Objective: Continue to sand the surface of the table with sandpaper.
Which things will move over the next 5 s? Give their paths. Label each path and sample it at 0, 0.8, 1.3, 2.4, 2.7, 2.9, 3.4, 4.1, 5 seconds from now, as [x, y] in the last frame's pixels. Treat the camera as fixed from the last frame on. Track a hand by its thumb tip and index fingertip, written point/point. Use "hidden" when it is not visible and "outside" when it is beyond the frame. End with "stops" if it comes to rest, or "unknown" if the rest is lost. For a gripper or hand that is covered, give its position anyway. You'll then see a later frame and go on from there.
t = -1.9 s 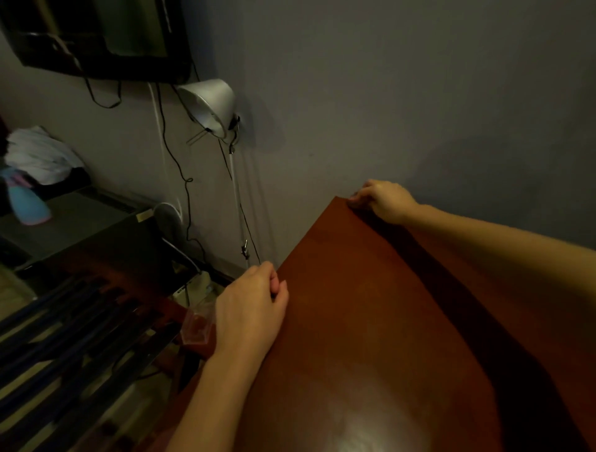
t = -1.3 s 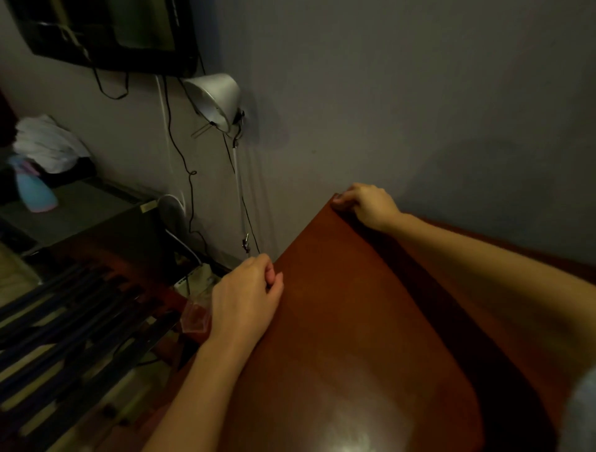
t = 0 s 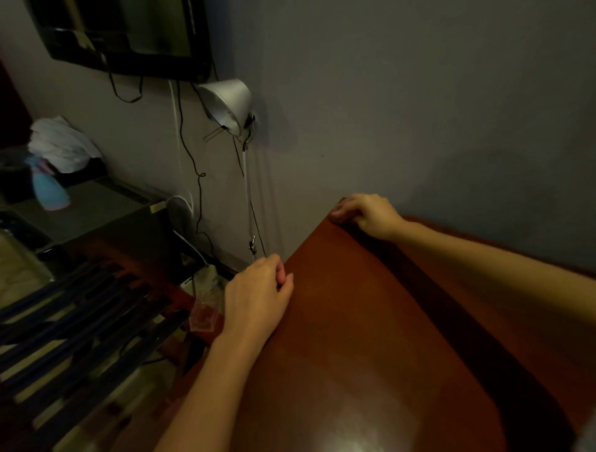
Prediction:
small purplish wad of sandpaper: [338, 215] [329, 223] [335, 247] [314, 254] [312, 242] [332, 253] [316, 242] [331, 260] [283, 267]
left hand: [291, 268]/[282, 278] [291, 270]/[282, 280] [292, 269]/[283, 279] [291, 270]/[282, 280] [289, 270]/[281, 279] [280, 274]/[277, 283] [276, 270]/[275, 280] [204, 364]/[192, 371] [209, 377]/[197, 399]
right hand: [358, 217]/[336, 217] [346, 219]/[322, 220] [353, 247]/[331, 248] [339, 253]/[314, 258] [334, 238]/[306, 242] [352, 254]/[329, 258] [333, 236]/[310, 241] [350, 254]/[328, 263] [305, 259]/[273, 268]

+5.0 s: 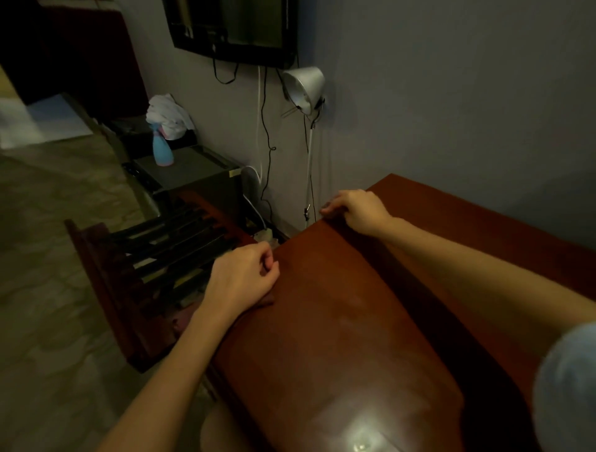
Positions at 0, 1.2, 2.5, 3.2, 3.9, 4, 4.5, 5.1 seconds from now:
small purplish wad of sandpaper: [331, 212] [282, 245] [299, 251] [261, 302] [190, 364] [215, 348] [311, 211] [265, 350]
brown cloth: [219, 309] [219, 309] [231, 294] [190, 298] [155, 306] [157, 306] [221, 305] [222, 314]
left hand: [276, 259]/[268, 267] [271, 248]/[264, 259] [237, 295]/[225, 281] [196, 297]/[186, 287] [169, 294]/[157, 283] [173, 290]/[161, 279] [240, 289]/[230, 278] [232, 291]/[233, 275]
right hand: [348, 209]/[323, 212] [302, 249]/[275, 255] [317, 251]/[292, 259] [283, 296]/[256, 311] [226, 353]/[191, 385] [246, 332]/[211, 357] [315, 229]/[308, 188] [290, 341]/[264, 348]

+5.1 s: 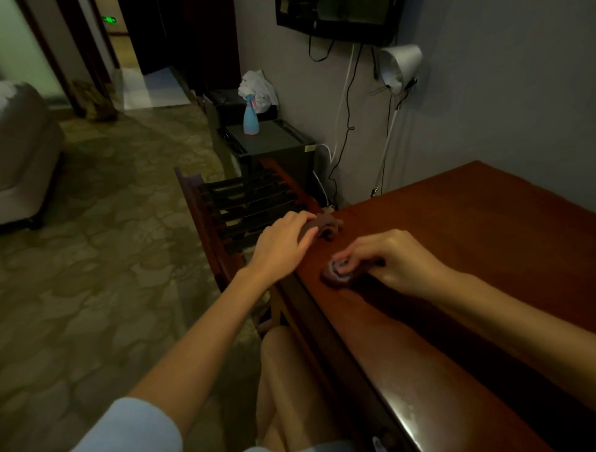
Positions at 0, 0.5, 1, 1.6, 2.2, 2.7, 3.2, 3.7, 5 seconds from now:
small purplish wad of sandpaper: [339, 271] [324, 249] [344, 264] [383, 227] [350, 232] [396, 223] [389, 203] [377, 210] [424, 205]
brown cloth: [319, 226] [317, 228] [328, 227] [331, 228] [325, 222] stops
left hand: [315, 227]/[315, 217] [314, 228]/[324, 213] [325, 213]/[323, 208] [337, 209]/[326, 223] [335, 207]/[323, 220] [333, 207]/[323, 221] [334, 207]/[324, 222] [334, 209]/[322, 222] [391, 188]/[385, 198]
right hand: [360, 271]/[339, 268] [345, 249]/[323, 244] [367, 266]/[346, 262] [370, 231]/[379, 220] [337, 233]/[348, 232] [382, 221]/[397, 224] [375, 200]/[390, 203] [362, 213]/[376, 214] [411, 208]/[424, 209]

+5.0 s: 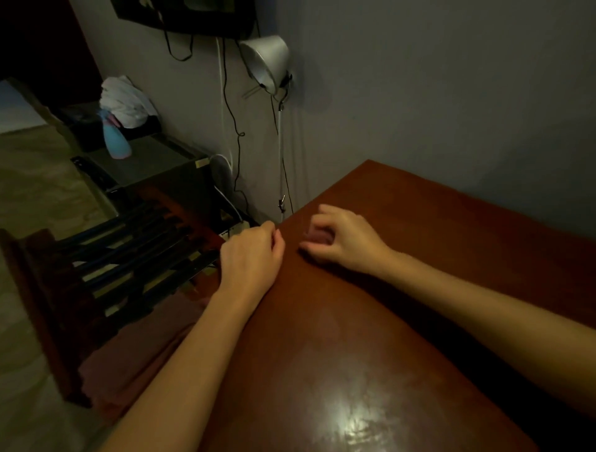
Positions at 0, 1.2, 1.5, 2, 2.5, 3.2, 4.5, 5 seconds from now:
small purplish wad of sandpaper: [319, 239] [313, 232] [339, 203] [336, 205] [354, 213] [385, 162] [372, 170] [370, 157]
left hand: [276, 225]/[273, 236] [278, 228]/[274, 243] [294, 219]/[285, 230] [307, 211]/[301, 223] stops
right hand: [304, 245]/[319, 243] [308, 237]/[306, 229] [327, 198]/[329, 195] [328, 206]/[330, 202] [345, 217]/[346, 214] [382, 163]/[384, 161] [373, 177]/[370, 171] [365, 158]/[364, 156]

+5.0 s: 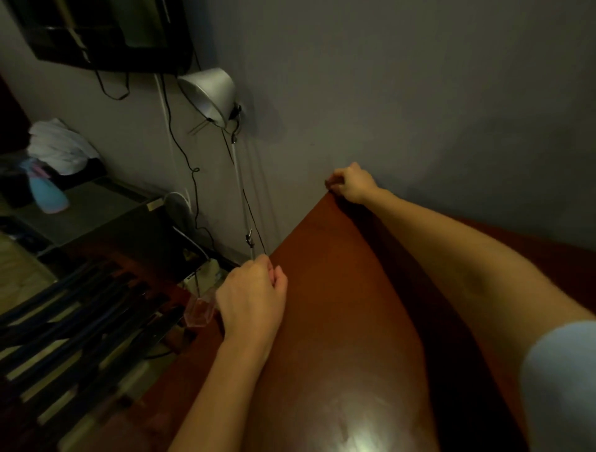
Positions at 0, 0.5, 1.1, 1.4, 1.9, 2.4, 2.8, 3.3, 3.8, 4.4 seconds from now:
small purplish wad of sandpaper: [335, 184] [336, 198] [345, 218] [360, 195] [353, 199] [356, 202] [377, 201] [383, 217] [381, 236] [398, 217]
right hand: [330, 186]/[328, 183] [333, 203]/[331, 197] [361, 223]/[346, 219] [382, 195]/[360, 195] [377, 205]/[350, 201] [376, 206]/[351, 204] [397, 206]/[371, 201] [406, 226]/[382, 222] [402, 241]/[380, 237] [423, 221]/[397, 218]

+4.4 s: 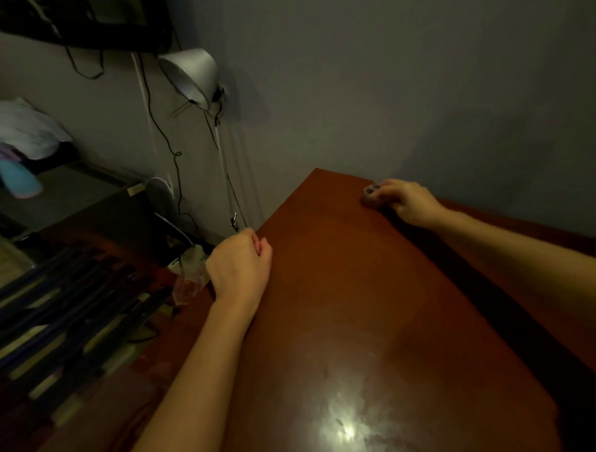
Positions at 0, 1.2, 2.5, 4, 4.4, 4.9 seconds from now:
small purplish wad of sandpaper: [374, 196] [365, 210] [363, 253] [258, 299] [245, 327] outside
left hand: [258, 234]/[256, 252] [261, 235]/[256, 249] [223, 345]/[219, 337] [168, 397]/[159, 387] [168, 397]/[161, 389] [168, 399]/[164, 391]
right hand: [397, 199]/[373, 197] [389, 215]/[360, 212] [393, 259]/[355, 258] [296, 301]/[246, 308] [284, 331]/[230, 342] outside

